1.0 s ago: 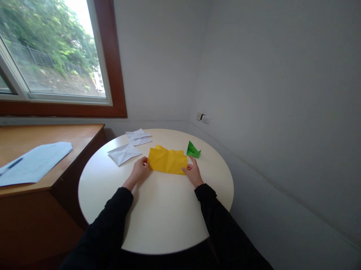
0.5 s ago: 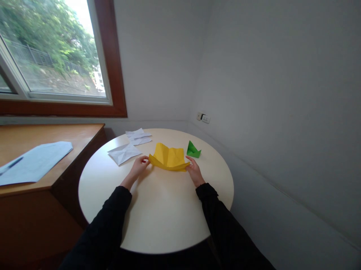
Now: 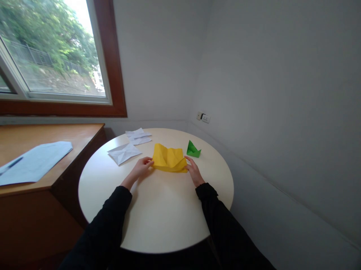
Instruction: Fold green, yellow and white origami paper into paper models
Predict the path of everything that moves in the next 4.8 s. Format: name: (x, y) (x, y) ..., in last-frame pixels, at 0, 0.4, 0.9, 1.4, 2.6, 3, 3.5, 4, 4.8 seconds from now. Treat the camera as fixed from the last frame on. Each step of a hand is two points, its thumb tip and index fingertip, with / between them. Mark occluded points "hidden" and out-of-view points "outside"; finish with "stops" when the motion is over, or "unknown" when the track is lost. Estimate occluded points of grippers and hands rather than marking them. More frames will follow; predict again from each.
left hand: (155, 162)/(155, 163) (152, 161)/(151, 162) (148, 158)/(147, 159) (148, 157)/(147, 157) (152, 159)/(152, 160) (153, 160)/(156, 161) (153, 161)/(154, 161) (156, 166)/(154, 159) (164, 168)/(164, 168)
right hand: (185, 165)/(184, 157) (185, 163)/(185, 157) (183, 162)/(182, 164) (184, 161)/(182, 162) (187, 160)/(185, 161) (185, 160)/(183, 162) (182, 164)/(179, 164) (180, 165)/(178, 167) (179, 166)/(179, 164)

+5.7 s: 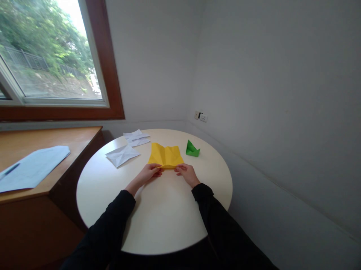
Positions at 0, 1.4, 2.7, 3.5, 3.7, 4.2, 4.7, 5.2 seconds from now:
left hand: (162, 169)/(164, 168) (162, 165)/(156, 169) (170, 177)/(171, 165) (164, 173)/(169, 171) (161, 168)/(165, 169) (162, 174)/(169, 172) stops
right hand: (175, 168)/(175, 167) (176, 166)/(180, 169) (176, 168)/(178, 167) (181, 162)/(181, 159) (182, 163)/(183, 157) (180, 170)/(179, 158) (175, 176)/(169, 174) (176, 176)/(169, 173)

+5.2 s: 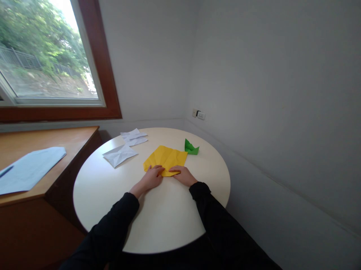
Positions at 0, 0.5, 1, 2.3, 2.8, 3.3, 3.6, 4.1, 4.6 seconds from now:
left hand: (160, 175)/(167, 170) (159, 175)/(162, 165) (156, 172)/(155, 161) (154, 170)/(158, 164) (161, 175)/(161, 168) (164, 175)/(162, 171) (165, 176)/(168, 169) (164, 174)/(164, 168) (168, 175)/(165, 173)
right hand: (174, 175)/(168, 172) (168, 179)/(167, 172) (171, 174)/(169, 173) (178, 170)/(175, 167) (171, 174)/(171, 167) (171, 172)/(171, 167) (170, 173)/(170, 169) (175, 172)/(170, 169) (172, 169)/(171, 169)

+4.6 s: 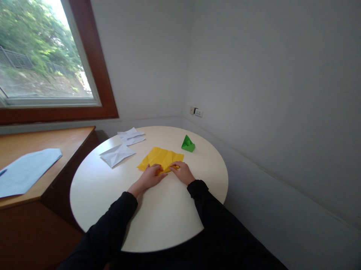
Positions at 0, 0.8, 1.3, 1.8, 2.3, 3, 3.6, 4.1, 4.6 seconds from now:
yellow origami paper: (160, 159) (159, 158) (158, 159) (156, 159) (159, 160) (163, 166) (166, 171) (168, 178) (170, 184)
left hand: (167, 173)/(163, 172) (160, 170)/(160, 173) (157, 167)/(157, 173) (155, 168)/(155, 171) (154, 171)/(160, 170) (154, 171)/(156, 171) (152, 171)/(156, 172) (156, 174)/(161, 175) (159, 177)/(167, 176)
right hand: (170, 167)/(169, 167) (175, 167)/(172, 163) (176, 167)/(173, 163) (176, 167)/(171, 164) (176, 166)/(171, 164) (176, 165)/(174, 168) (177, 165)/(175, 166) (179, 165)/(177, 163) (179, 165)/(177, 163)

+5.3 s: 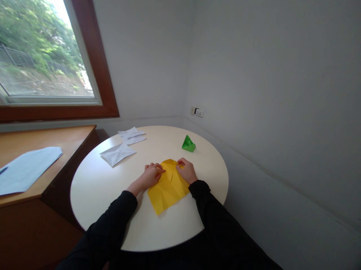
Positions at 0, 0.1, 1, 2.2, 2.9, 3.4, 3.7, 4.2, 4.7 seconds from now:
left hand: (160, 173)/(167, 173) (160, 174)/(168, 173) (160, 172)/(163, 173) (161, 172)/(167, 171) (164, 174)/(167, 169) (165, 173)/(167, 169) (164, 174)/(163, 166) (163, 172)/(161, 162) (165, 173)/(163, 157)
right hand: (177, 166)/(176, 164) (174, 168)/(176, 158) (178, 168)/(173, 168) (175, 173)/(165, 168) (169, 174)/(167, 175) (168, 172)/(168, 172) (169, 172)/(169, 168) (170, 171)/(172, 168) (170, 172)/(174, 167)

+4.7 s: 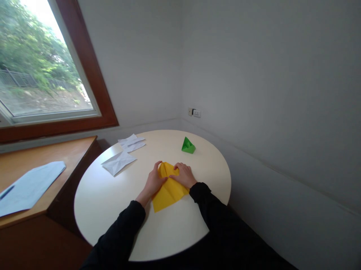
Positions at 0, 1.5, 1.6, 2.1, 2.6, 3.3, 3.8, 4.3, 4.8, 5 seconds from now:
yellow origami paper: (169, 187) (159, 168) (159, 167) (156, 167) (157, 168) (157, 169) (160, 175) stops
right hand: (171, 176)/(174, 170) (157, 173)/(152, 170) (156, 174)/(150, 168) (162, 179)/(152, 169) (153, 177)/(151, 168) (152, 168)/(150, 171) (159, 171)/(160, 172) (185, 161)/(183, 161) (157, 190)/(146, 171) (158, 182)/(150, 169)

